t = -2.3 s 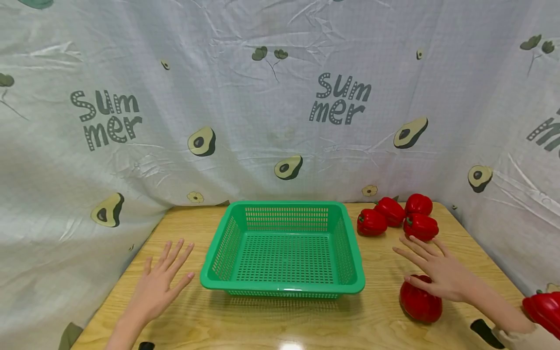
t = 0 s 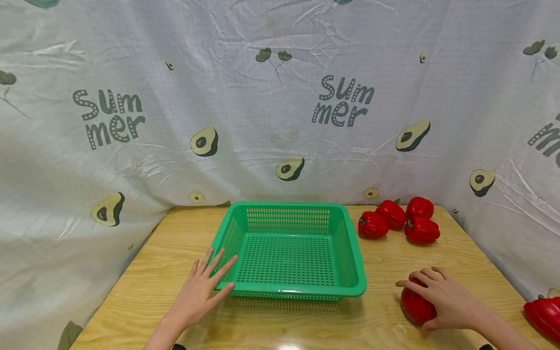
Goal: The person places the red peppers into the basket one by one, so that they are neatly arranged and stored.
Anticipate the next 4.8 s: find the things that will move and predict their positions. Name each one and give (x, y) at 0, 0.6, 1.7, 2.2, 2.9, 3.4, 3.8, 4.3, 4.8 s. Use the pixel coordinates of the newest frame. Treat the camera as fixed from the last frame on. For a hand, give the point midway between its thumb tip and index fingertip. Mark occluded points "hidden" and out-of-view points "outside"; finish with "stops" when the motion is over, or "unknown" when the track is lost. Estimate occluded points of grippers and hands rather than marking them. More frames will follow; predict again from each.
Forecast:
red bell pepper: (421, 301) (416, 297) (395, 272) (388, 263) (373, 239) (358, 223) (345, 217) (335, 217) (331, 219)
right hand: (403, 307) (402, 300) (384, 270) (381, 262) (366, 239) (350, 224) (337, 218) (328, 217) (323, 217)

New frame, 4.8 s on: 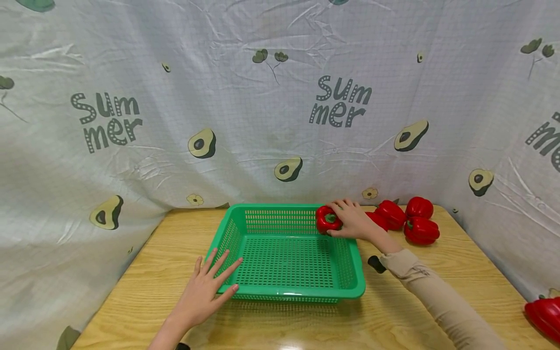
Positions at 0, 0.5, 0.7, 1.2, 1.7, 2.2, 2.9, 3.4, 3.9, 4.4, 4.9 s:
red bell pepper: (330, 221) (326, 226) (325, 227) (324, 231) stops
right hand: (322, 219) (319, 225) (318, 226) (317, 230) (317, 231) (318, 228) (333, 231) (347, 232) (358, 232) (365, 227) (362, 224)

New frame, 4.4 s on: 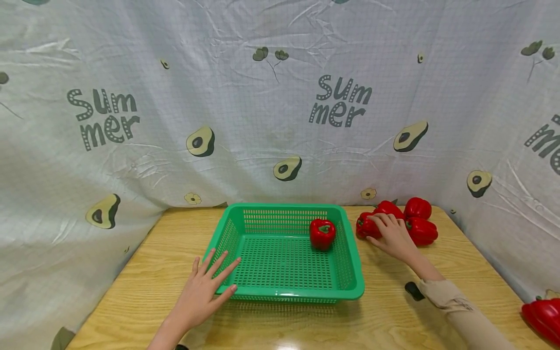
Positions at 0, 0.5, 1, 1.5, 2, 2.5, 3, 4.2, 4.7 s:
red bell pepper: (370, 226) (370, 226) (369, 226) (369, 226) (369, 226) (369, 226) (369, 229) (369, 238) (369, 236)
right hand: (364, 228) (361, 224) (359, 224) (357, 225) (357, 226) (358, 226) (360, 230) (359, 239) (358, 236)

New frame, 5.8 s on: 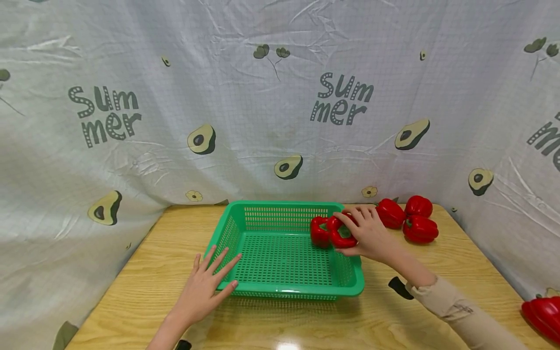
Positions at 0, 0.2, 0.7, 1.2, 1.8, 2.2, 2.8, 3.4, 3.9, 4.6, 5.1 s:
red bell pepper: (344, 229) (339, 232) (334, 238) (332, 241) (329, 246) (328, 249) (326, 254) stops
right hand: (330, 233) (326, 234) (320, 237) (320, 243) (320, 247) (318, 249) (318, 254) (320, 253) (320, 249) (335, 244) (347, 240)

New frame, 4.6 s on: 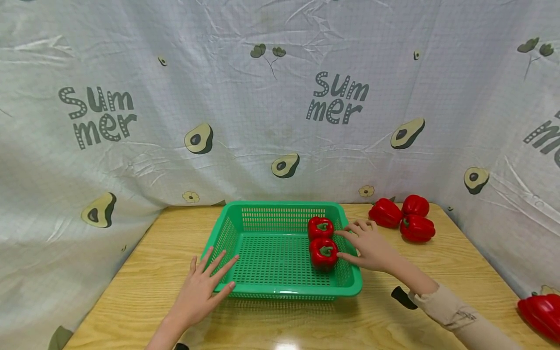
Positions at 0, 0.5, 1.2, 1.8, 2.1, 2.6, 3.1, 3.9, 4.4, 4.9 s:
right hand: (332, 244) (344, 240) (363, 232) (370, 220) (370, 216) (368, 209) stops

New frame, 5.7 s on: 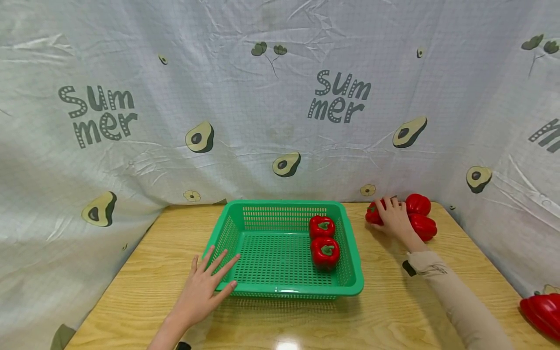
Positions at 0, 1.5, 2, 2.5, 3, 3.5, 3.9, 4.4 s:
red bell pepper: (380, 213) (368, 219) (361, 216) (346, 209) (328, 206) (310, 205) (304, 210) (300, 214)
right hand: (368, 214) (359, 221) (351, 216) (335, 210) (317, 207) (300, 203) (295, 208) (292, 211)

